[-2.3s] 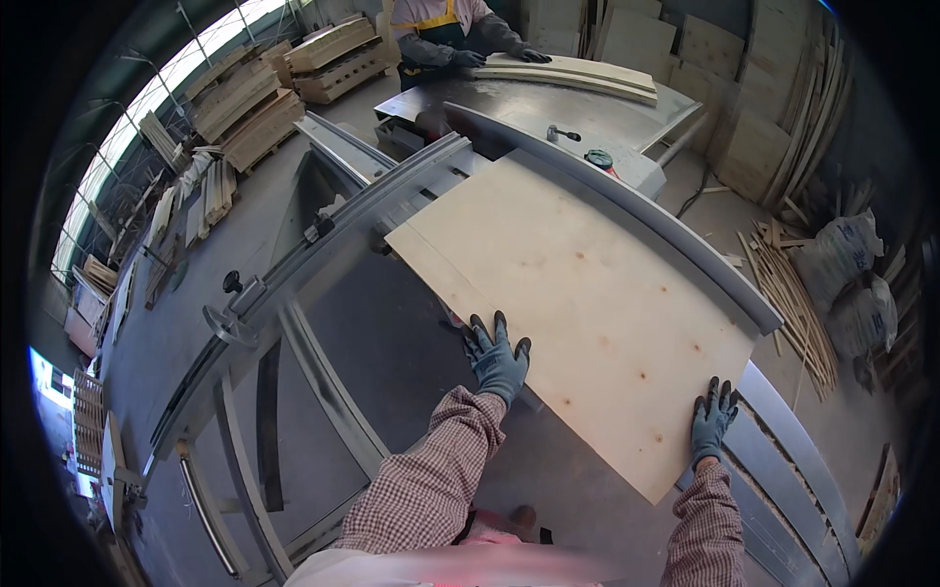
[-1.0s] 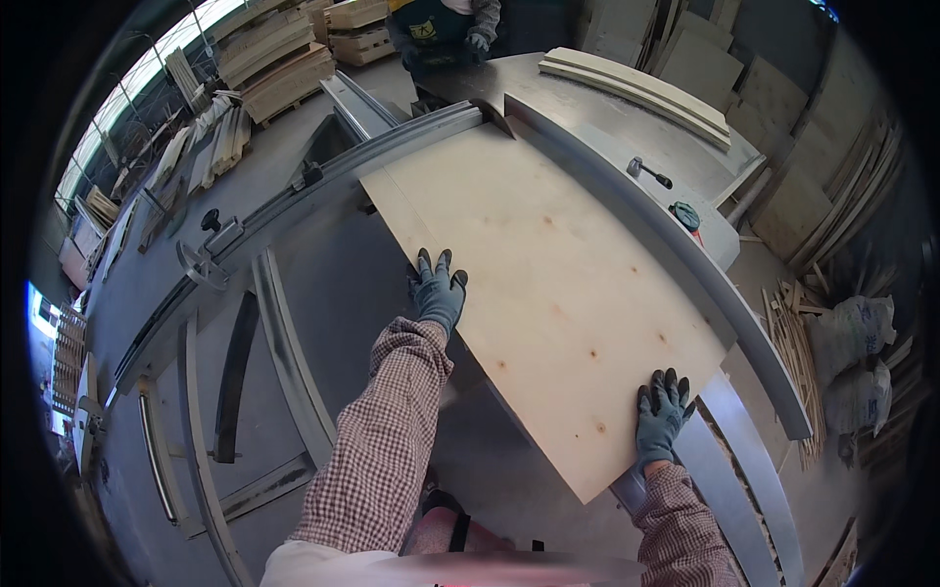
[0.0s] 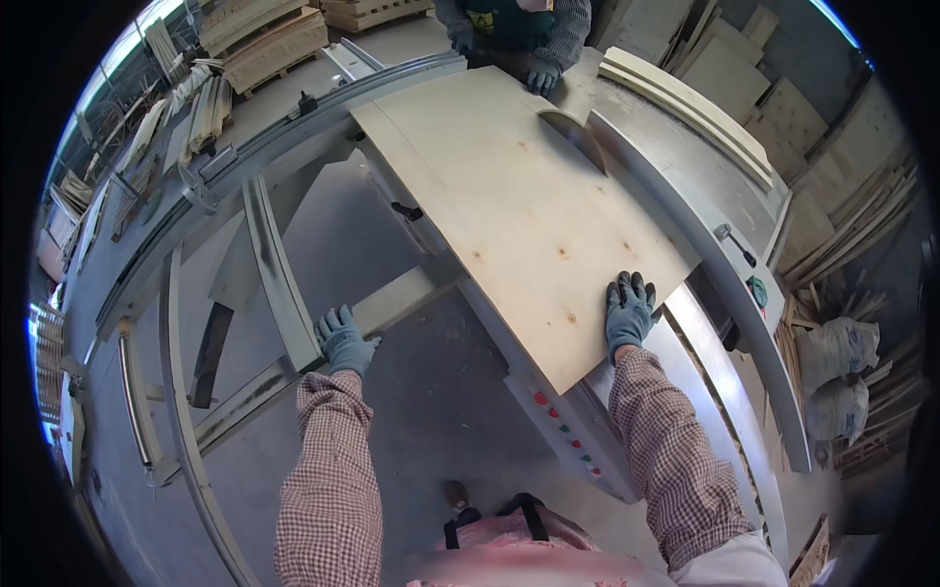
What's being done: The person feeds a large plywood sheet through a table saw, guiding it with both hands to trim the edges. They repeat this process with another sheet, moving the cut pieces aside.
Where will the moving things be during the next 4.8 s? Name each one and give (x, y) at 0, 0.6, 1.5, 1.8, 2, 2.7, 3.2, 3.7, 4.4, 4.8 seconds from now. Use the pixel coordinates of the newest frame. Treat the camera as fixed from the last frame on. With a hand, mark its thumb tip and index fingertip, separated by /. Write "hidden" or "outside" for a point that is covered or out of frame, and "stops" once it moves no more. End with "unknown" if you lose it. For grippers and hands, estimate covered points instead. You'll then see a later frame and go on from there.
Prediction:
large plywood sheet: (521, 205) (531, 210) (515, 202) (508, 205) (516, 224) (507, 214) (523, 167) (514, 162) (513, 176) (529, 179)
metal sliding saw carriage with outrigger frame: (374, 227) (374, 217) (363, 219) (361, 216) (352, 226) (331, 183) (331, 183) (343, 160) (335, 194) (366, 218)
left hand: (376, 341)/(340, 305) (369, 336)/(336, 300) (379, 341)/(344, 305) (382, 344)/(346, 304) (387, 343)/(350, 306) (436, 248)/(390, 236) (457, 185)/(417, 172) (455, 178)/(414, 167) (431, 190)/(402, 182) (381, 344)/(344, 308)
right hand: (610, 289)/(623, 275) (607, 285)/(620, 271) (560, 329)/(596, 290) (543, 377)/(553, 326) (571, 416)/(572, 371) (561, 425)/(577, 380) (553, 342)/(576, 308) (550, 343)/(572, 304) (552, 333)/(572, 293) (554, 326)/(572, 288)

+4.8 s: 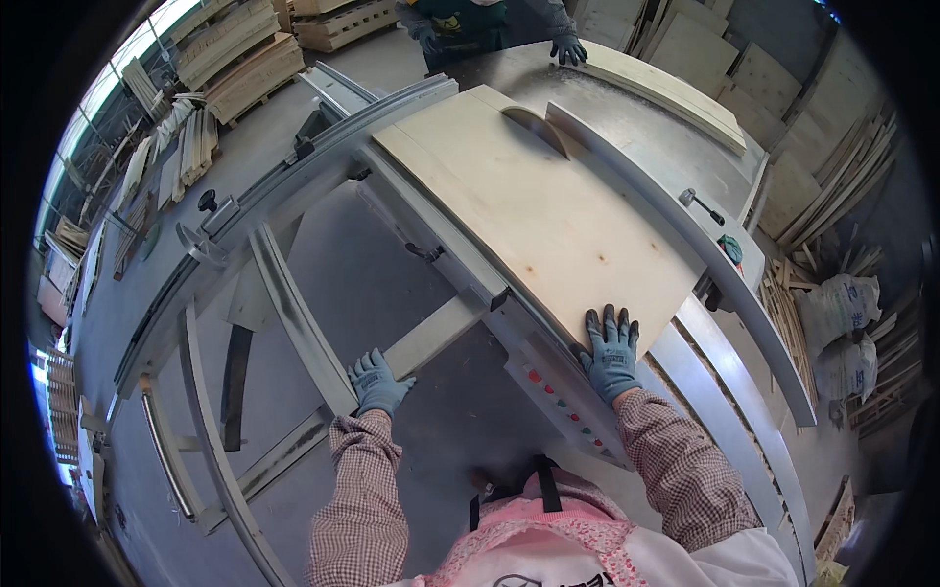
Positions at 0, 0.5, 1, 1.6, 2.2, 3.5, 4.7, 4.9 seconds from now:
large plywood sheet: (543, 208) (565, 213) (563, 225) (555, 261) (544, 248) (541, 211) (534, 181) (536, 181)
metal sliding saw carriage with outrigger frame: (382, 257) (387, 240) (387, 235) (382, 251) (381, 255) (363, 249) stops
left hand: (413, 382)/(373, 350) (404, 374)/(365, 342) (401, 368)/(367, 338) (406, 374)/(371, 343) (407, 366)/(376, 344) (481, 240)/(446, 226) (492, 206)/(461, 195) (492, 205)/(460, 193)
right hand: (579, 351)/(593, 313) (574, 348)/(589, 310) (575, 343)/(592, 306) (604, 412)/(619, 378) (606, 417)/(620, 381) (602, 391)/(617, 356) (611, 349)/(621, 318) (610, 347)/(621, 316)

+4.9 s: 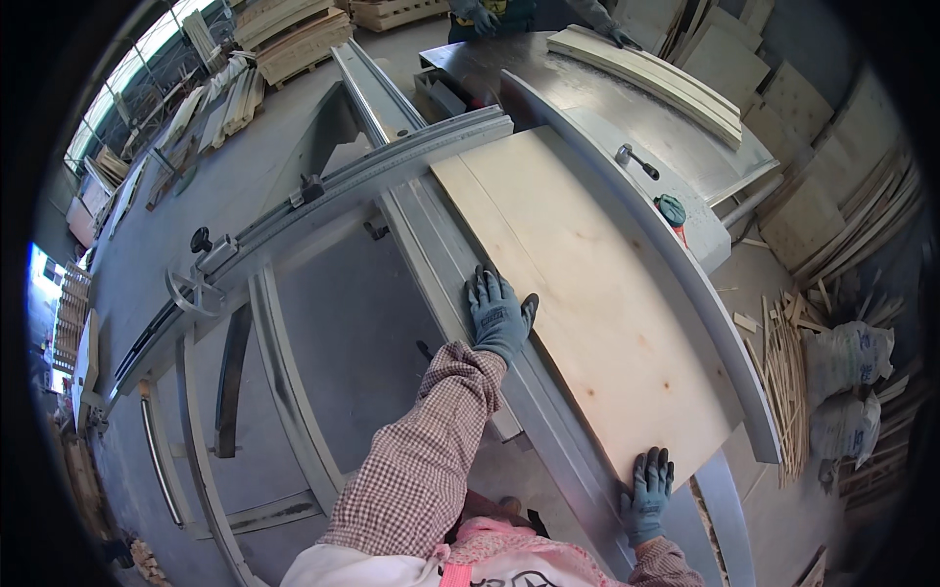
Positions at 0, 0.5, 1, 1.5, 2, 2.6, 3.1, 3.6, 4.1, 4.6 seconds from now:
large plywood sheet: (590, 282) (597, 297) (603, 317) (612, 343) (624, 353) (609, 431) (594, 430) (593, 422) (613, 391) (634, 312)
metal sliding saw carriage with outrigger frame: (379, 301) (384, 294) (399, 311) (396, 297) (392, 283) (393, 297) (389, 306) (385, 312) stops
left hand: (531, 297)/(496, 273) (530, 289)/(497, 264) (416, 471)/(378, 432) (406, 461)/(369, 427) (406, 457)/(369, 424) (408, 458)/(373, 423) (407, 456)/(374, 424) (527, 427)/(484, 400) (538, 379)/(500, 350) (561, 281)/(524, 260)
right hand: (623, 487)/(643, 456) (628, 481)/(645, 448) (628, 466)/(646, 437) (621, 461)/(642, 432) (618, 459)/(643, 430) (632, 565)/(654, 545) (631, 580)/(650, 560) (626, 585)/(646, 563) (629, 567)/(651, 543) (658, 499)/(677, 467)

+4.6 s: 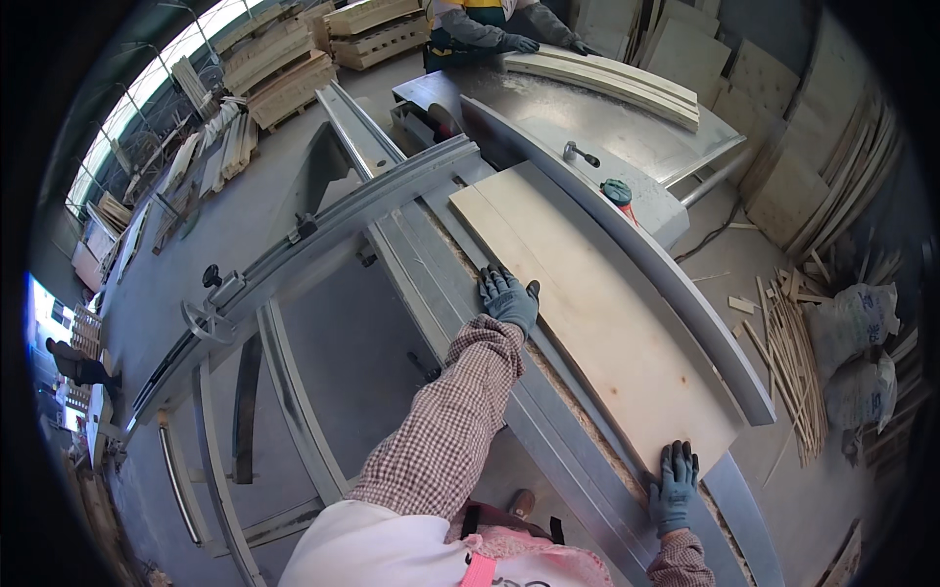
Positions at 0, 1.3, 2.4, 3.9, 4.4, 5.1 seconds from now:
large plywood sheet: (605, 301) (574, 285) (598, 316) (598, 419) (588, 410) (625, 337)
left hand: (535, 282)/(500, 267) (480, 265)/(462, 254) (411, 439)/(382, 418) (408, 440)/(379, 417) (436, 445)/(410, 417) (554, 308)/(527, 285)
right hand: (655, 483)/(670, 448) (638, 434)/(632, 407) (634, 421)/(632, 397) (663, 559)/(661, 545) (661, 564)/(659, 549) (676, 512)/(678, 490)

